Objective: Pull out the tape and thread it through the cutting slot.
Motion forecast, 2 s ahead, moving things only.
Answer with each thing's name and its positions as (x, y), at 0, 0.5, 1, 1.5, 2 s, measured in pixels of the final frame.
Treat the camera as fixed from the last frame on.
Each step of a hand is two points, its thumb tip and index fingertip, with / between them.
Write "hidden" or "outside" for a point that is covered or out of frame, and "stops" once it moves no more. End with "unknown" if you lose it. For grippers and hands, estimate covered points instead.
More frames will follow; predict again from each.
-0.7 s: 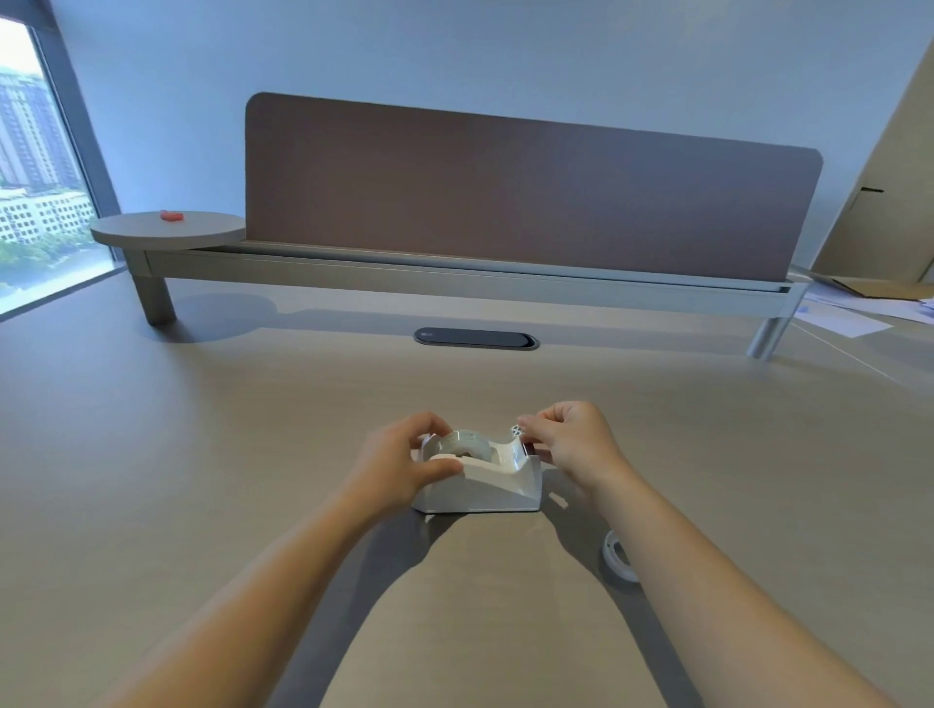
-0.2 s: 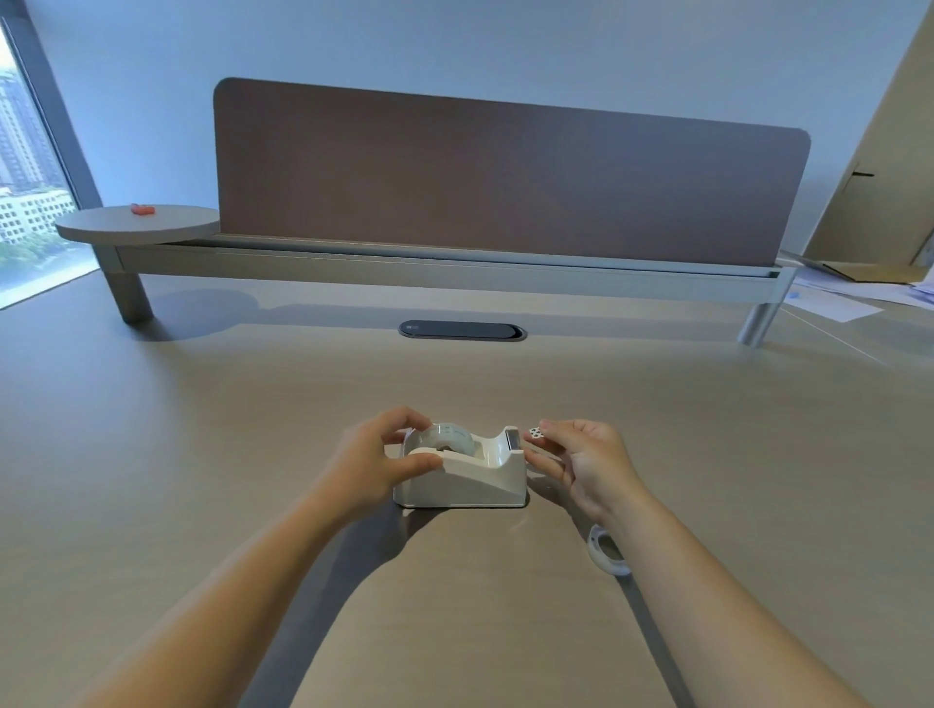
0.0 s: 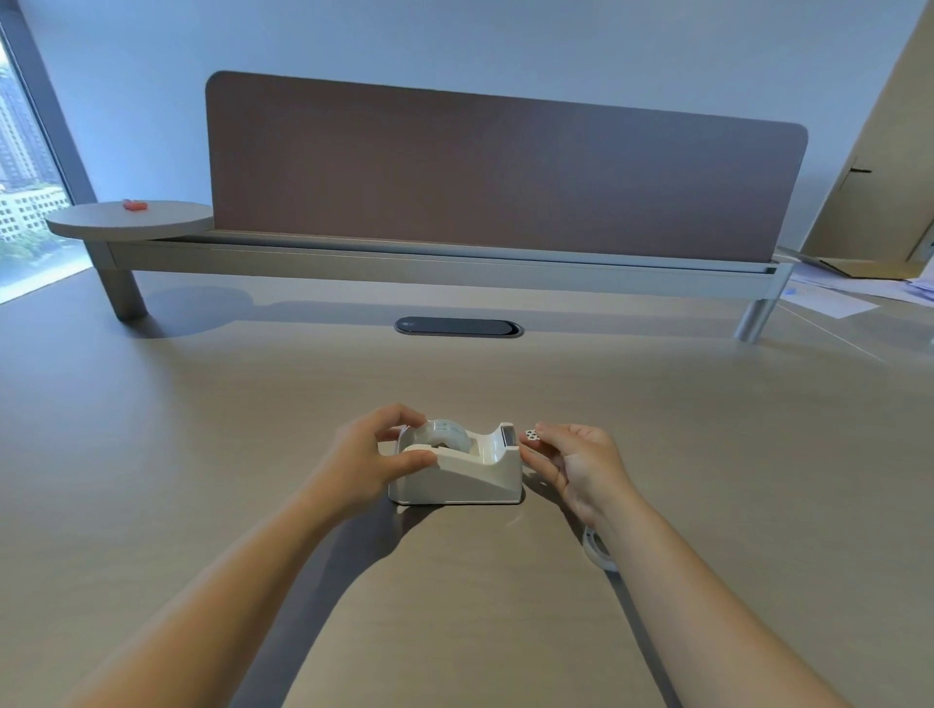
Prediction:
left hand: (437, 447)/(434, 421) (435, 447)/(433, 422) (430, 446)/(430, 418) (431, 444)/(429, 415) (431, 461)/(411, 414)
right hand: (530, 422)/(534, 433) (515, 441)/(528, 456) (527, 435)/(537, 447) (516, 445)/(531, 455) (553, 429)/(536, 433)

